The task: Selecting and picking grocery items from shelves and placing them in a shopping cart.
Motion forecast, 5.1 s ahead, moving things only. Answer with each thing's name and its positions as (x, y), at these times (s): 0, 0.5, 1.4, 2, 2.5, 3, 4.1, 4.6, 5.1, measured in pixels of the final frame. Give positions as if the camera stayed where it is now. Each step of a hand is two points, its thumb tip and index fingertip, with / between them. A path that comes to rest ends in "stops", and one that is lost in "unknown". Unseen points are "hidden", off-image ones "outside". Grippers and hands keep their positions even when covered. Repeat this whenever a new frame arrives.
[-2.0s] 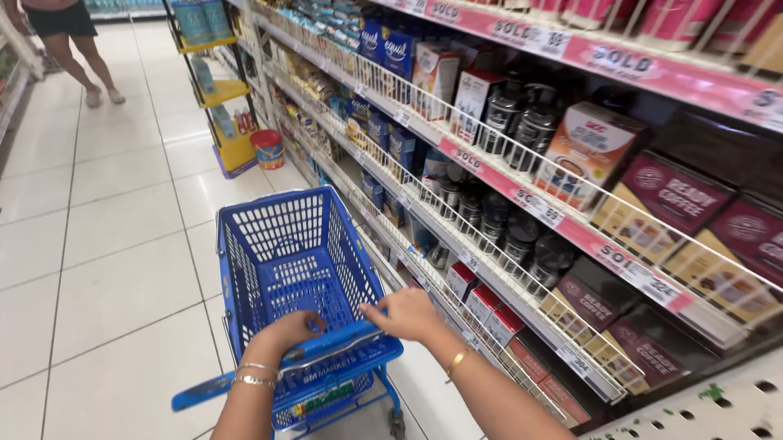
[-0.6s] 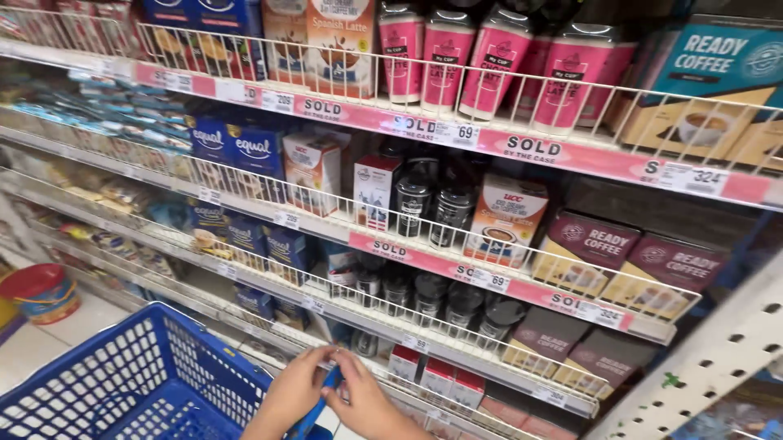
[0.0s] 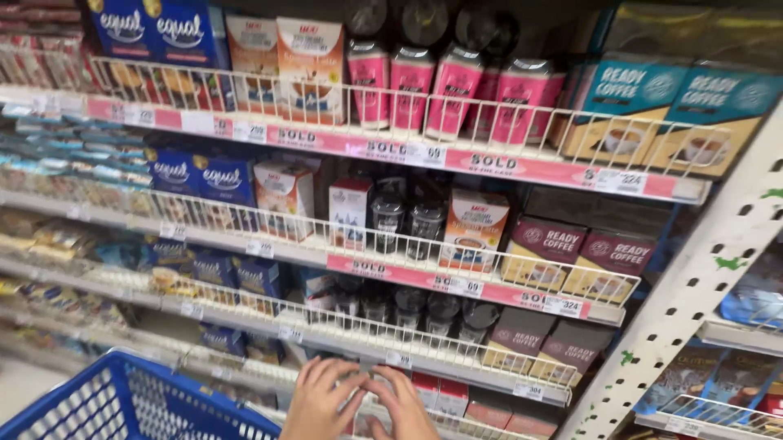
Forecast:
left hand: (359, 396)/(362, 378) (379, 394)/(390, 383) (385, 386)/(393, 376) (368, 404)/(378, 370) outside outside unknown
right hand: (372, 422)/(365, 384) (406, 401)/(403, 382) (430, 396)/(433, 370) outside/(347, 410) outside outside unknown

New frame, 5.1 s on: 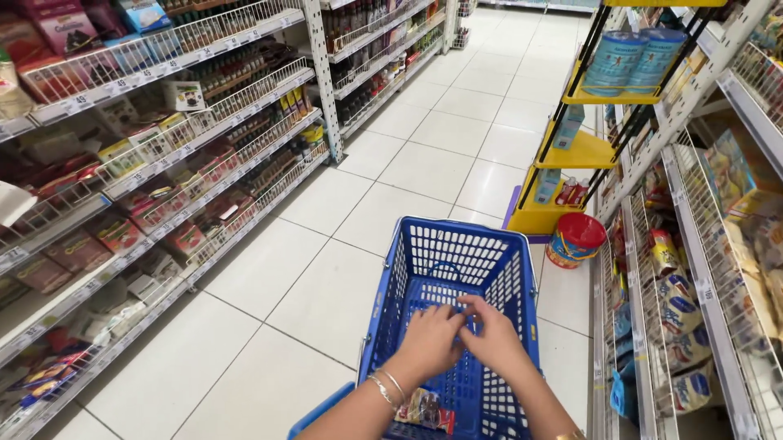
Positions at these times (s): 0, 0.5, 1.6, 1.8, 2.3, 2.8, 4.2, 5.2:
blue shopping cart with basket: (450, 324) (460, 286) (455, 164) (455, 148) (461, 108) (468, 77) (502, 41) (525, 16)
left hand: (459, 344)/(467, 315) (460, 273)/(460, 258) (460, 140)/(460, 139) (467, 120)/(460, 118) (468, 76)/(466, 75) (481, 58)/(480, 57) (501, 26)/(507, 23) (527, 15)/(529, 14)
right hand: (460, 328)/(460, 299) (470, 265)/(474, 241) (472, 151)/(471, 142) (472, 131)/(471, 122) (474, 100)/(472, 94) (480, 68)/(480, 66) (513, 34)/(516, 30) (536, 16)/(539, 12)

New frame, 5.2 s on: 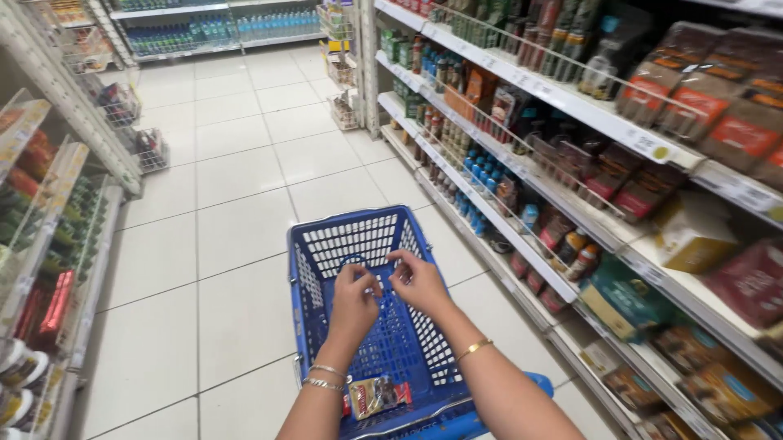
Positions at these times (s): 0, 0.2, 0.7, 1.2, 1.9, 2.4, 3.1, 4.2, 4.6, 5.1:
blue shopping cart with basket: (373, 320) (368, 300) (358, 264) (351, 235) (348, 200) (341, 185) (334, 161) (345, 100) stops
left hand: (367, 293)/(374, 292) (363, 259)/(369, 256) (337, 206)/(346, 199) (339, 163)/(344, 157) (333, 123)/(337, 121) (330, 106)/(332, 105) (333, 82)/(336, 80) (383, 82)/(396, 72) (399, 73)/(406, 74) (496, 4)/outside
right hand: (390, 278)/(388, 259) (379, 251)/(373, 234) (359, 197)/(353, 184) (351, 157)/(347, 147) (343, 121)/(339, 113) (336, 103)/(331, 95) (341, 74)/(340, 67) (396, 76)/(404, 75) (439, 63)/(446, 61) (474, 47)/(480, 45)

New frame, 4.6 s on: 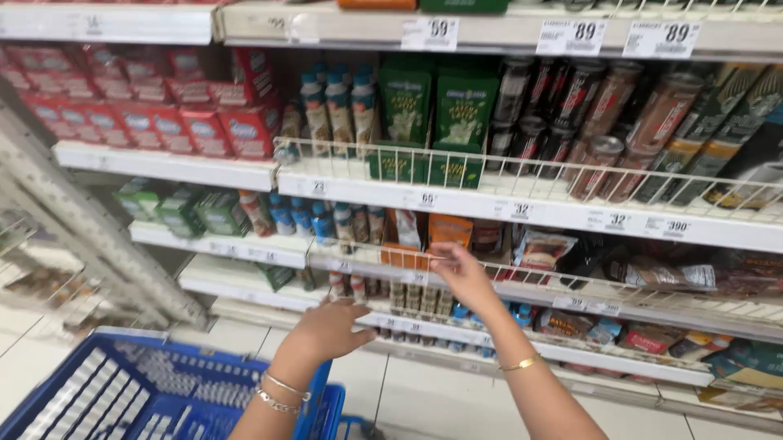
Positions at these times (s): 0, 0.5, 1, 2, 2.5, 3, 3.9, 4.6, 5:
green matcha latte pouch: (462, 112) (466, 111) (475, 126) (457, 258) (421, 266) (314, 286) outside (276, 416) (287, 417)
left hand: (369, 341)/(365, 319) (449, 112)/(437, 82) (470, 119)/(466, 113) (424, 200)/(415, 184) (367, 223)/(370, 219) (287, 274)/(288, 265) (168, 439)/(142, 437) outside outside
right hand: (432, 264)/(432, 249) (483, 207)/(483, 195) (493, 216)/(493, 207) (461, 243)/(448, 243) (422, 254)/(411, 258) (321, 297)/(315, 279) (259, 436)/(255, 439) outside outside

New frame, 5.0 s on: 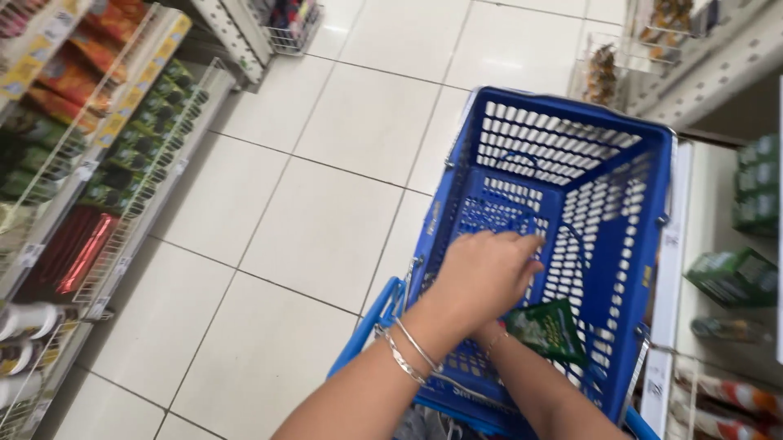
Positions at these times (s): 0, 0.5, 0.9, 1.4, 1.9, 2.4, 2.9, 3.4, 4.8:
yellow and blue Everyday chocolate drink sachet: hidden hidden hidden (584, 344) (652, 426) outside outside outside outside
red Ovaltine sachet: hidden hidden hidden (542, 325) (601, 388) outside outside outside outside
left hand: (539, 267)/(538, 245) (561, 292)/(557, 274) (552, 273)/(560, 244) outside/(562, 401) outside outside outside outside outside
right hand: (420, 315)/(415, 283) (435, 283)/(431, 256) (457, 263)/(457, 240) (607, 395)/(603, 317) outside outside outside outside outside

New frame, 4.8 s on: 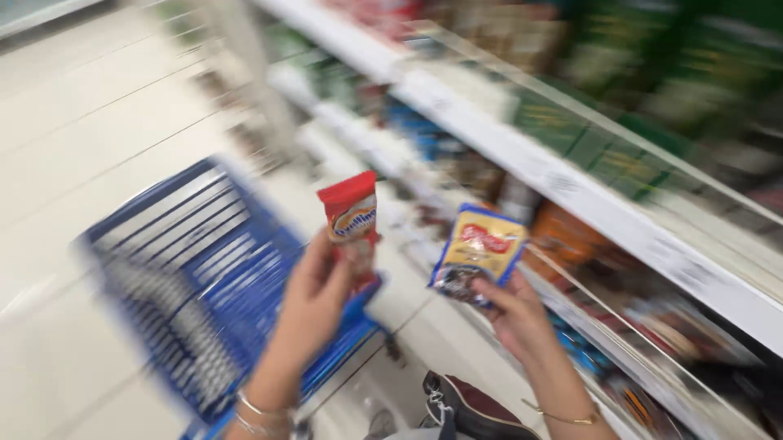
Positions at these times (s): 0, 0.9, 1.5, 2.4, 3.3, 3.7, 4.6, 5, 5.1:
yellow and blue Everyday chocolate drink sachet: (478, 255) (428, 257) (623, 357) outside hidden hidden hidden hidden hidden
red Ovaltine sachet: (354, 232) (285, 336) hidden hidden hidden hidden hidden hidden hidden
left hand: (345, 251)/(344, 221) (342, 233)/(337, 238) (628, 331)/(628, 318) outside unknown
right hand: (477, 285)/(478, 258) (432, 276)/(427, 254) (658, 380)/(639, 355) outside unknown

